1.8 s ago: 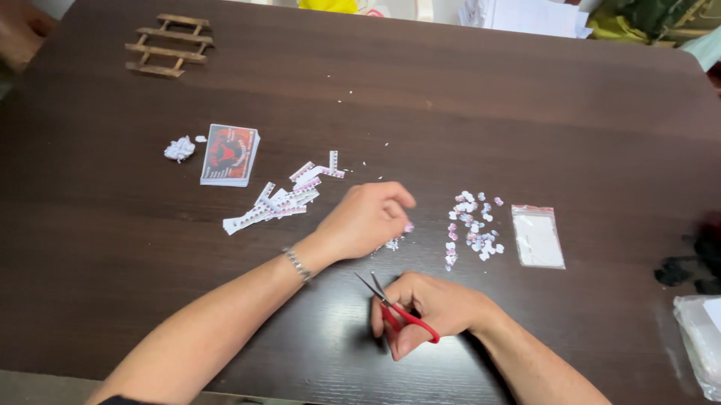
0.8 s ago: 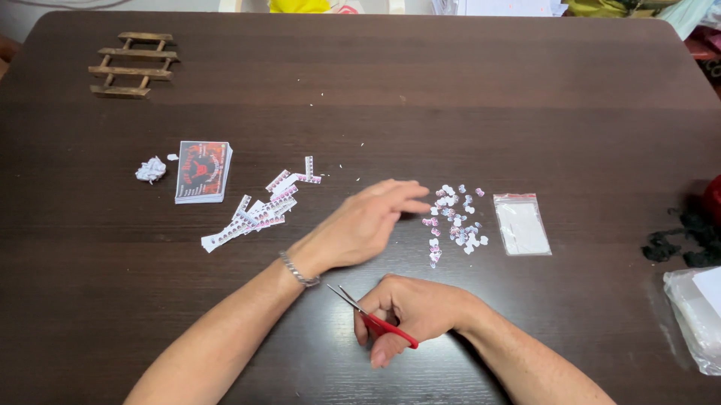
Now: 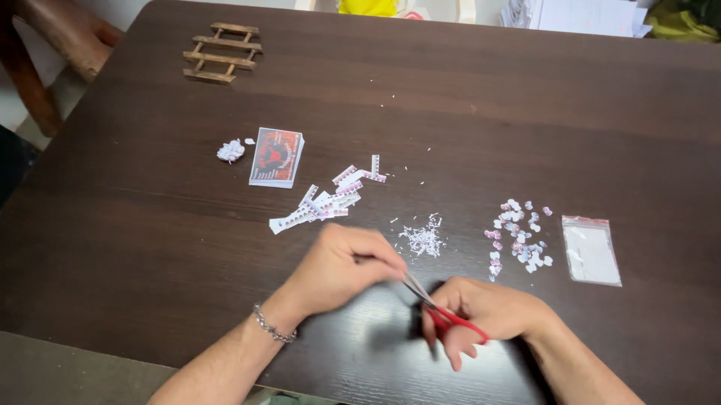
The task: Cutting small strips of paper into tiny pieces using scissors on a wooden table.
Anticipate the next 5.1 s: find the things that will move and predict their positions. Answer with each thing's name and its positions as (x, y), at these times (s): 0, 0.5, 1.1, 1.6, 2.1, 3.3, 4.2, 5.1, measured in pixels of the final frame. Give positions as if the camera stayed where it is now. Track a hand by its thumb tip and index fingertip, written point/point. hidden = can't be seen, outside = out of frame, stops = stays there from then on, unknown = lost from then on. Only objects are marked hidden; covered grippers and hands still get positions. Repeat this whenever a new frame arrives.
red-handled scissors: (438, 312) (460, 293) (460, 295) (459, 296) (456, 295) (461, 294) (460, 295) (446, 267)
large bunch of printed paper strips: (314, 209) (314, 208) (317, 223) (319, 229) (244, 195) (153, 218) (135, 253) (135, 253)
short white paper strip: hidden hidden hidden hidden hidden hidden (272, 299) (287, 306)
left hand: (400, 270)/(404, 274) (323, 236)/(300, 188) (319, 248)/(309, 188) (289, 228)/(303, 223) (230, 204)/(237, 210) (185, 217)/(168, 159) (243, 295)/(271, 266) (249, 259)/(233, 206)
right hand: (451, 372)/(439, 353) (481, 325)/(451, 335) (484, 326)/(452, 337) (474, 329)/(450, 338) (471, 327)/(448, 337) (480, 327)/(451, 338) (479, 329)/(450, 338) (413, 288)/(405, 276)

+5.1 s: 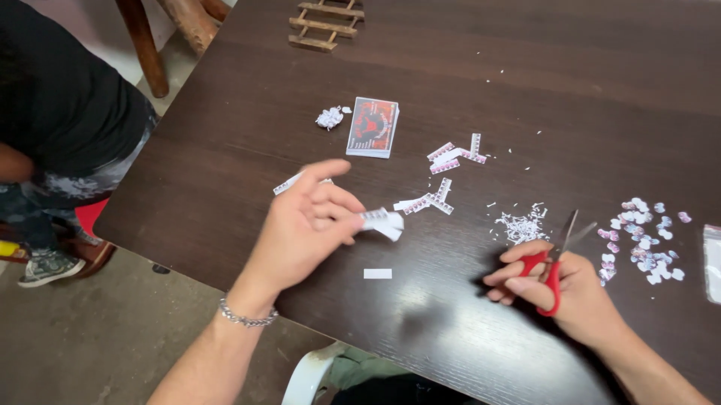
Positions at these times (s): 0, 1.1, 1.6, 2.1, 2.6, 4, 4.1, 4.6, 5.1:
red-handled scissors: (553, 262) (555, 258) (554, 259) (554, 260) (556, 259) (539, 268) (537, 264) (548, 259) (556, 253)
short blue-printed paper strip: hidden hidden hidden (351, 216) (357, 218) (498, 280) (504, 276) (488, 297) (488, 297)
left hand: (360, 221)/(348, 168) (338, 221)/(339, 181) (341, 237)/(351, 200) (342, 227)/(337, 183) (358, 225)/(360, 189) (491, 275)/(494, 231) (493, 274)/(498, 230) (490, 265)/(482, 218) (495, 267)/(486, 220)
right hand: (511, 278)/(501, 265) (516, 280)/(501, 280) (516, 280)/(504, 280) (517, 279)/(505, 275) (518, 279)/(506, 276) (497, 299)/(500, 255) (496, 293)/(500, 253) (505, 273)/(516, 244) (514, 268)/(521, 242)

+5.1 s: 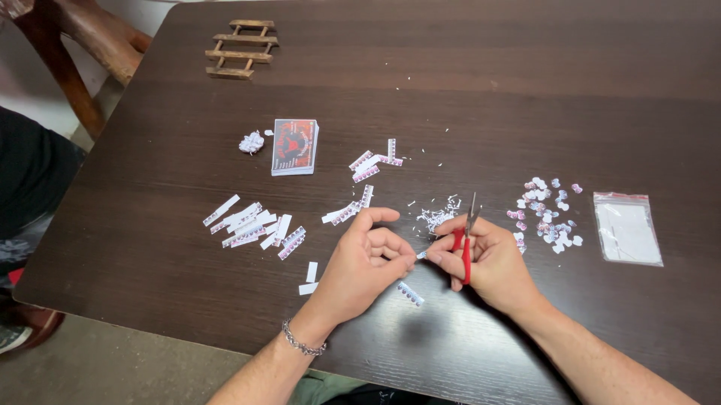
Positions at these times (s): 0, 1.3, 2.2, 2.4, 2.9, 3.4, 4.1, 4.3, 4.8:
red-handled scissors: (466, 241) (472, 238) (441, 325) (444, 325) (445, 326) (444, 326) (468, 300) (458, 287) (447, 293)
short pink-printed paper strip: (312, 271) (312, 271) (312, 271) (312, 271) (312, 271) (312, 271) (312, 271) (312, 271) (352, 277)
tiny blue paper cutout: (421, 255) (432, 250) (522, 205) (533, 202) (540, 205) (499, 214) stops
left hand: (410, 263)/(399, 220) (425, 258)/(423, 248) (526, 207)/(522, 172) (537, 203)/(538, 167) (551, 207)/(542, 160) (509, 178)/(521, 154) (226, 265)/(239, 265) (265, 288)/(254, 268) (277, 279)/(305, 258)
right hand: (432, 261)/(437, 235) (438, 255)/(442, 239) (444, 372)/(427, 347) (449, 373)/(430, 348) (448, 373)/(431, 349) (447, 372)/(430, 349) (487, 333)/(445, 340) (472, 322)/(440, 332) (458, 326)/(430, 334)

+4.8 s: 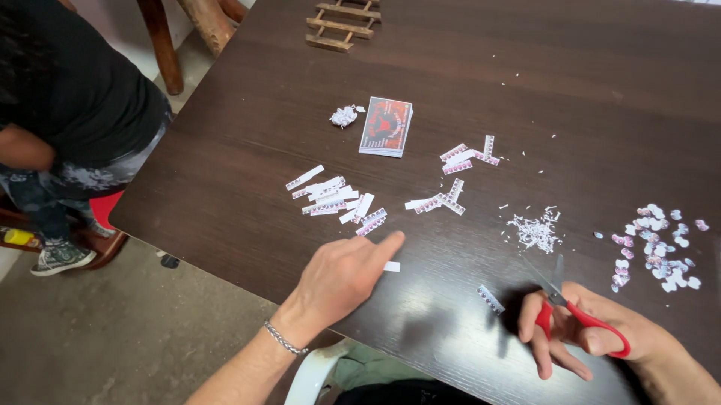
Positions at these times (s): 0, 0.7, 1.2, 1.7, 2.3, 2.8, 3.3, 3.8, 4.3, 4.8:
red-handled scissors: (564, 306) (546, 272) (620, 244) (617, 240) (622, 238) stops
large bunch of printed paper strips: (329, 197) (329, 197) (329, 197) (329, 197) (358, 205) (335, 191) (335, 191) (350, 195) (375, 221) (369, 226)
small bunch of pink-printed paper strips: (467, 156) (467, 156) (467, 156) (467, 156) (467, 156) (487, 150) (388, 212) hidden hidden hidden
small bunch of printed paper strips: (439, 200) (439, 200) (439, 200) (448, 199) (425, 186) hidden hidden hidden hidden hidden
short pink-printed paper strip: (440, 267) (503, 291) (557, 244) (553, 244) (560, 244) stops
short white paper strip: (392, 267) (392, 267) (392, 267) (392, 267) (392, 267) (392, 267) (392, 267) (392, 267) (348, 242) (346, 247)
short blue-printed paper strip: (490, 298) (490, 298) (406, 235) (399, 231) (389, 225) (389, 225) (389, 225) hidden hidden hidden
left hand: (362, 254)/(396, 238) (494, 291)/(486, 263) (435, 324)/(424, 262) (429, 214)/(443, 178) (341, 184)/(347, 152) (476, 170)/(497, 166) (383, 211)/(389, 210) (345, 205)/(339, 187) (379, 246)/(362, 190) (378, 251)/(381, 223)
right hand: (584, 344)/(527, 345) (506, 295)/(510, 271) (568, 246)/(579, 232) stops

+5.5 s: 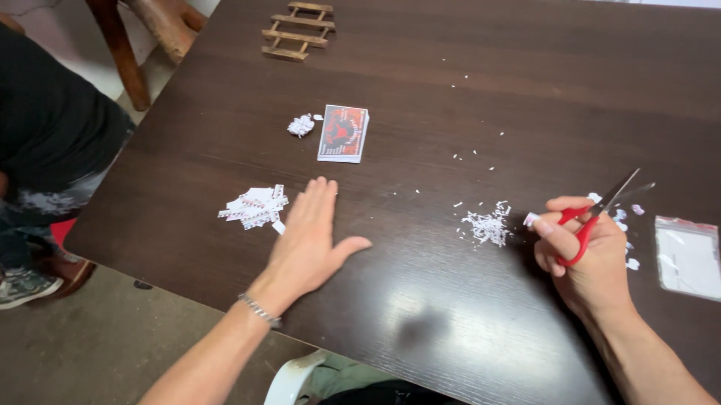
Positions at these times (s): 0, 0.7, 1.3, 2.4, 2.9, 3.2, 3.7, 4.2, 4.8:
red-handled scissors: (591, 216) (682, 195) (648, 201) (633, 199) (542, 232) (583, 216) (491, 254) stops
short pink-printed paper strip: (531, 220) (619, 174) (587, 180) (575, 182) (505, 228) (491, 204) (493, 199) (497, 212) (495, 210)
left hand: (368, 241)/(331, 184) (462, 75)/(428, 48) (514, 254)/(542, 185) (531, 165)/(505, 203) (498, 230)/(507, 227) (482, 204)/(487, 203) (482, 202)/(484, 205) (487, 214)/(489, 221) (486, 214)/(488, 219)
right hand: (538, 221)/(550, 210) (629, 179)/(650, 177) (596, 184)/(623, 176) (584, 187)/(609, 177) (500, 237)/(516, 213) (533, 216)/(548, 200) (462, 270)/(465, 264) (460, 261)/(469, 269) (457, 261)/(473, 277)

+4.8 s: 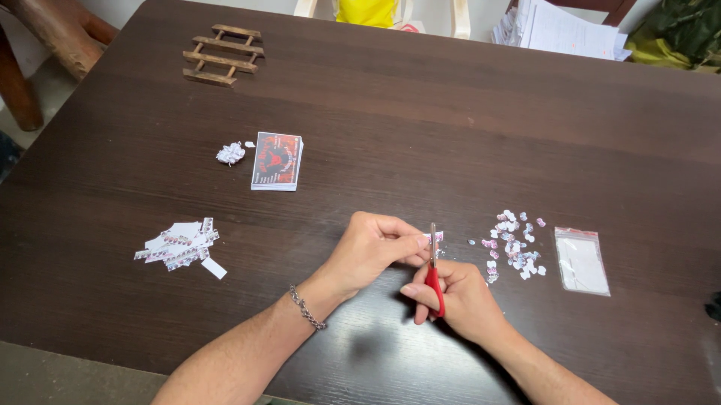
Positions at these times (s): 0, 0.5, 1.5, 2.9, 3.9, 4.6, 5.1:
left hand: (426, 241)/(428, 246) (428, 238)/(424, 249) (429, 237)/(428, 245) (425, 243)/(419, 221) (425, 241)/(425, 248) stops
right hand: (403, 287)/(419, 301) (407, 284)/(418, 297) (408, 281)/(425, 301) (408, 289)/(419, 298) (410, 288)/(428, 303) (405, 292)/(435, 308) (407, 292)/(440, 309)

